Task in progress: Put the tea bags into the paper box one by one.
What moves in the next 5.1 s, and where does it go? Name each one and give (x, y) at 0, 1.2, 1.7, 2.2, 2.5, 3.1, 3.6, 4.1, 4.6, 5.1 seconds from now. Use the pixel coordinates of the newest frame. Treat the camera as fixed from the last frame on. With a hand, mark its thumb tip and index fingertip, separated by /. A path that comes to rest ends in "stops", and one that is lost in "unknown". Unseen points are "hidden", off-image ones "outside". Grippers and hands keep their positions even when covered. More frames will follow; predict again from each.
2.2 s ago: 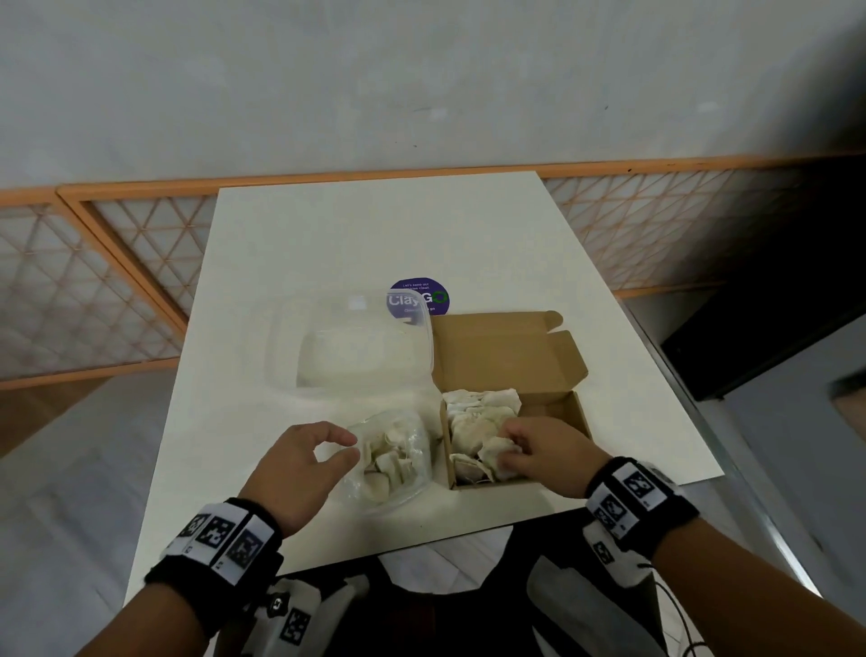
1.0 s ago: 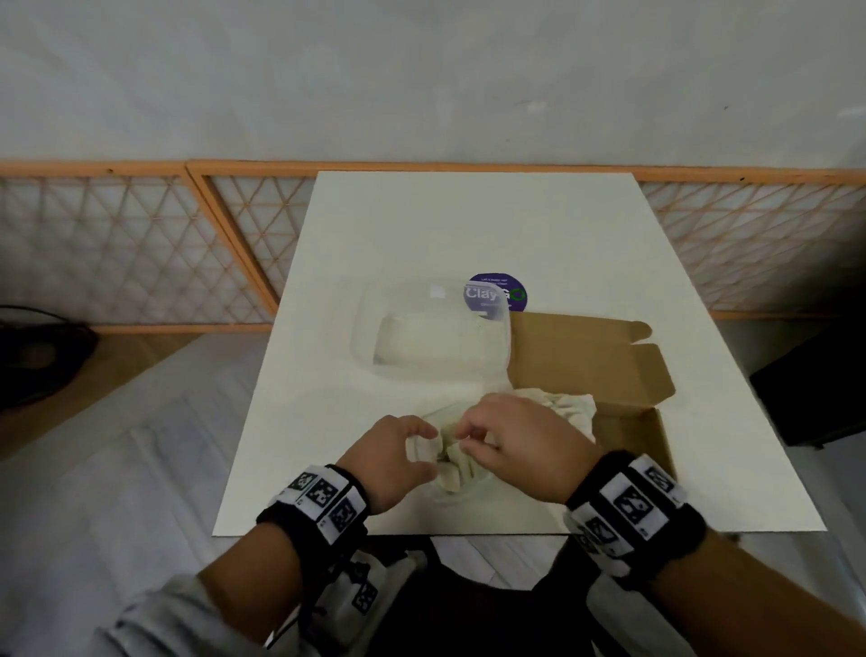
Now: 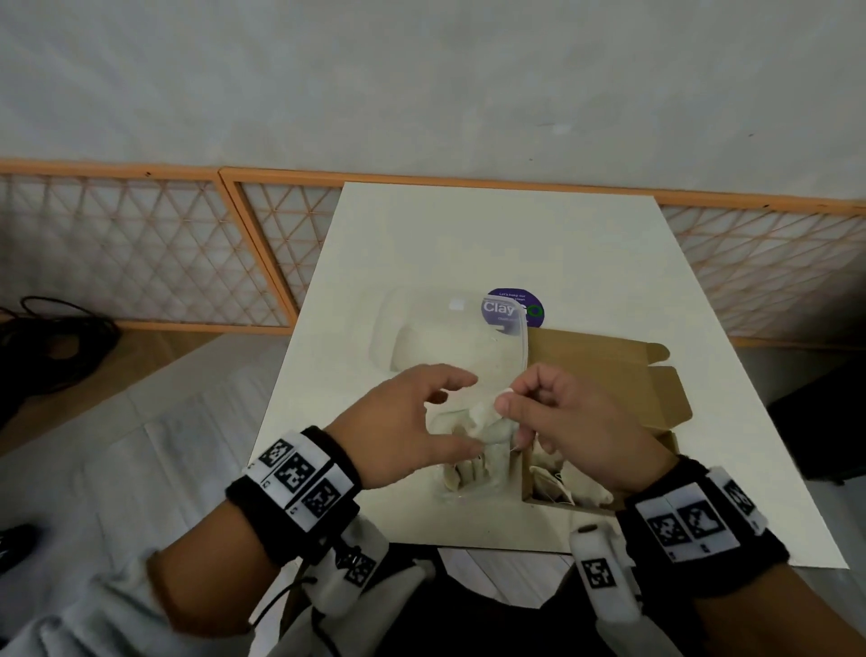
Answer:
stack of white tea bags: (489, 416) (462, 377) (444, 398) (472, 423) (493, 407) (456, 379) (437, 390) (437, 393) (462, 448) (507, 453)
left hand: (482, 449)/(476, 379) (458, 359)/(458, 362) (438, 375)/(438, 382) (465, 418)/(464, 415) (481, 404)/(486, 396) (448, 361)/(451, 361) (431, 372)/(431, 375) (429, 374)/(430, 378) (461, 434)/(462, 426) (508, 446)/(501, 441)
right hand: (499, 401)/(510, 407) (483, 407)/(474, 404) (476, 422)/(475, 420) (508, 381)/(510, 392) (512, 384)/(509, 393) (488, 364)/(479, 367) (439, 446)/(461, 456) (452, 431)/(461, 447) (496, 381)/(497, 394) (496, 357)/(494, 369)

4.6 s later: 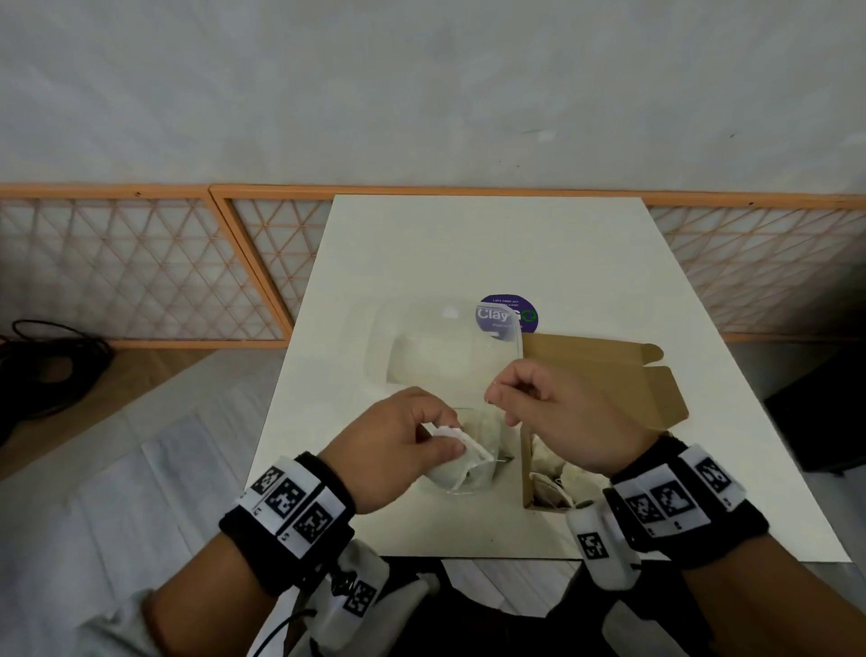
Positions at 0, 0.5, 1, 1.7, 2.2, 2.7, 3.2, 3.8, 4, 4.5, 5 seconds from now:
stack of white tea bags: (460, 458) (505, 462) (499, 471) (472, 446) (477, 400) (446, 408) (450, 425) (454, 483) (470, 479) (483, 462) (509, 465)
left hand: (458, 444)/(459, 436) (505, 455)/(499, 450) (500, 452)/(498, 455) (461, 422)/(471, 416) (468, 383)/(483, 384) (440, 386)/(439, 356) (438, 407)/(446, 405) (457, 466)/(461, 468) (474, 462)/(478, 461) (481, 460)/(493, 456) (508, 446)/(518, 445)
right hand: (491, 389)/(493, 403) (489, 366)/(488, 378) (530, 326)/(529, 339) (529, 304)/(524, 319) (482, 346)/(483, 360) (480, 448)/(496, 441) (511, 435)/(513, 448) (516, 373)/(517, 383) (529, 360)/(525, 371) (556, 325)/(547, 337) (617, 262)/(605, 274)

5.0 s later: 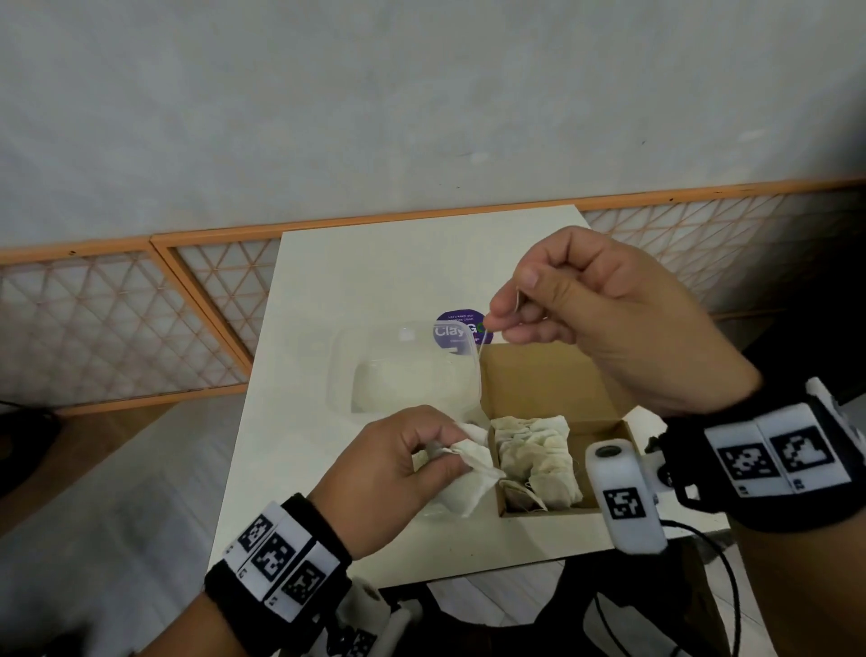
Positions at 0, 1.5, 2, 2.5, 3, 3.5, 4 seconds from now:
stack of white tea bags: (467, 477) (438, 373) (452, 366) (479, 379) (563, 405) (586, 455) (573, 433)
left hand: (464, 459)/(472, 457) (422, 354)/(432, 351) (439, 348)/(446, 335) (472, 364)/(461, 336) (535, 400)/(525, 387) (438, 453)/(429, 454) (426, 462)/(418, 463)
right hand: (530, 275)/(521, 287) (434, 413)/(414, 412) (484, 450)/(471, 412) (510, 354)/(507, 363) (573, 403)/(580, 408) (595, 447)/(597, 448) (583, 422)/(601, 438)

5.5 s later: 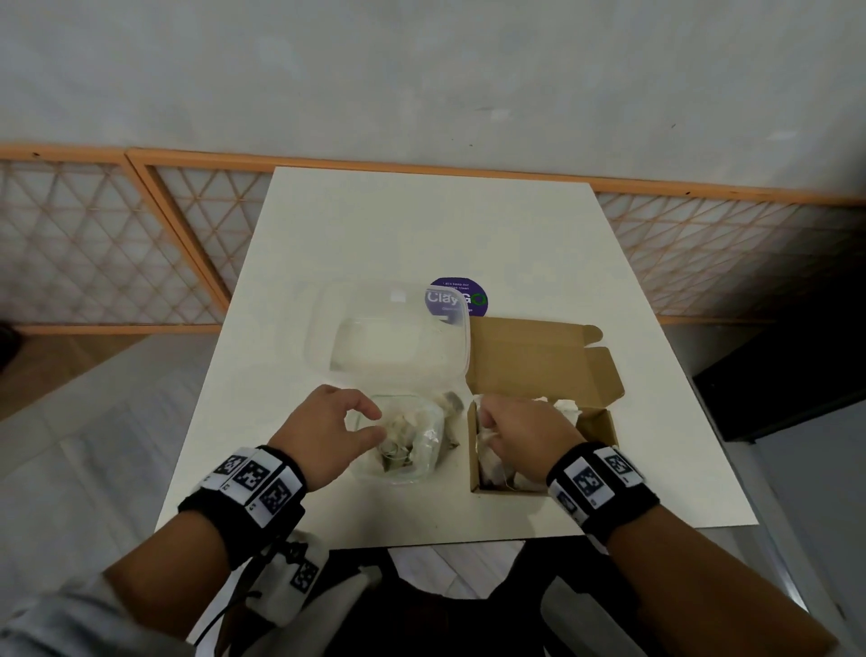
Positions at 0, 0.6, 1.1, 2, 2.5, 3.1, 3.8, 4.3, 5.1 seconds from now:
stack of white tea bags: hidden hidden hidden (435, 383) (424, 398) (398, 343) (369, 389) (394, 412) (395, 398)
left hand: (387, 430)/(380, 419) (354, 430)/(366, 421) (357, 445)/(354, 435) (441, 381)/(429, 368) (404, 338)/(409, 326) (381, 341)/(383, 342) (365, 365)/(369, 379) (399, 383)/(395, 397) (390, 376)/(391, 385)
right hand: (497, 429)/(491, 431) (459, 406)/(448, 412) (440, 407)/(435, 414) (441, 390)/(459, 399) (422, 402)/(427, 396) (396, 371)/(400, 367) (399, 411)/(405, 418) (415, 363)/(417, 378) (462, 332)/(443, 344)

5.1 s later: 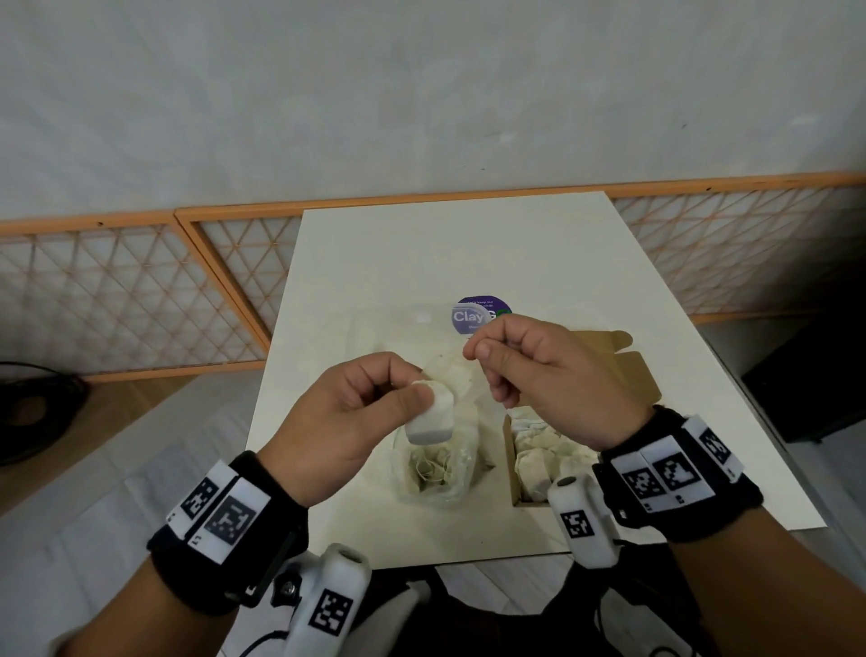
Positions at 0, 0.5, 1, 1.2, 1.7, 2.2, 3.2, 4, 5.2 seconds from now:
stack of white tea bags: (430, 413) (451, 422) (465, 446) (458, 441) (448, 428) (445, 443) (434, 434) (442, 415) (390, 403)
left hand: (424, 393)/(425, 402) (444, 403)/(438, 411) (457, 427)/(457, 431) (447, 421)/(446, 425) (432, 422)/(432, 427) (429, 433)/(433, 438) (420, 435)/(424, 442) (431, 409)/(431, 412) (380, 391)/(385, 392)
right hand: (488, 347)/(470, 360) (472, 374)/(462, 365) (513, 309)/(501, 329) (497, 331)/(490, 345) (457, 399)/(453, 389) (470, 391)/(469, 395) (453, 404)/(462, 406) (462, 368)/(467, 372) (439, 441)/(427, 438)

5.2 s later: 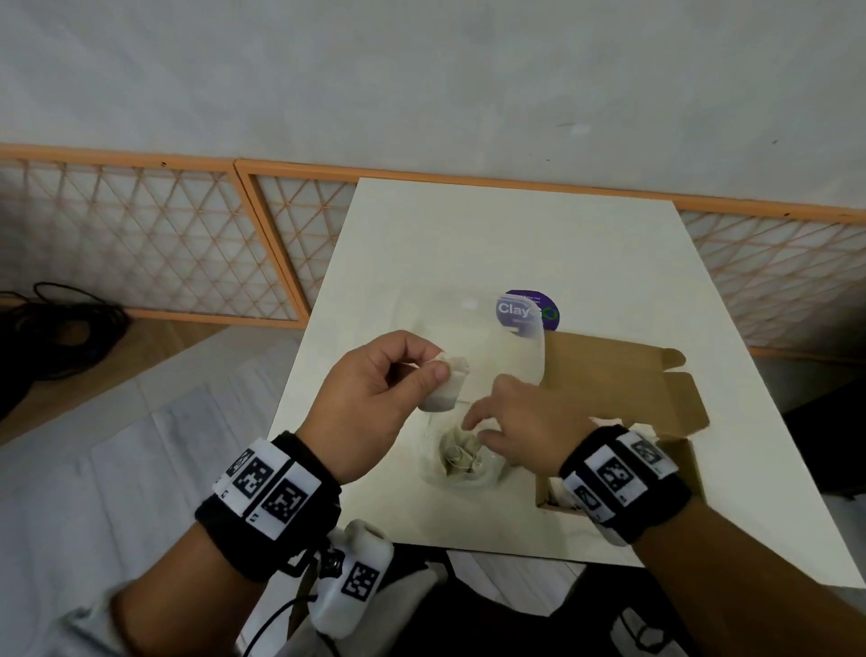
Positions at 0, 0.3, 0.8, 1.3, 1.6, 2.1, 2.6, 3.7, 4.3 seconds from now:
stack of white tea bags: (445, 383) (442, 391) (443, 404) (525, 452) (524, 445) (516, 442) (520, 432) (516, 403) (521, 367)
white tea bag: hidden hidden (467, 446) (539, 408) (540, 411) (587, 376) (625, 390) hidden hidden
left hand: (437, 370)/(441, 371) (438, 373)/(440, 376) (439, 390)/(439, 391) (523, 447)/(525, 439) (532, 438)/(528, 439) (512, 424)/(513, 428) (509, 408)/(515, 402) (504, 379)/(508, 374) (517, 351)/(514, 343)
right hand: (476, 429)/(464, 425) (476, 442)/(473, 451) (502, 382)/(502, 392) (554, 318)/(548, 330) (563, 297)/(554, 311) (614, 241)/(604, 256) (602, 286)/(596, 301) (564, 304)/(567, 361) (552, 333)/(543, 362)

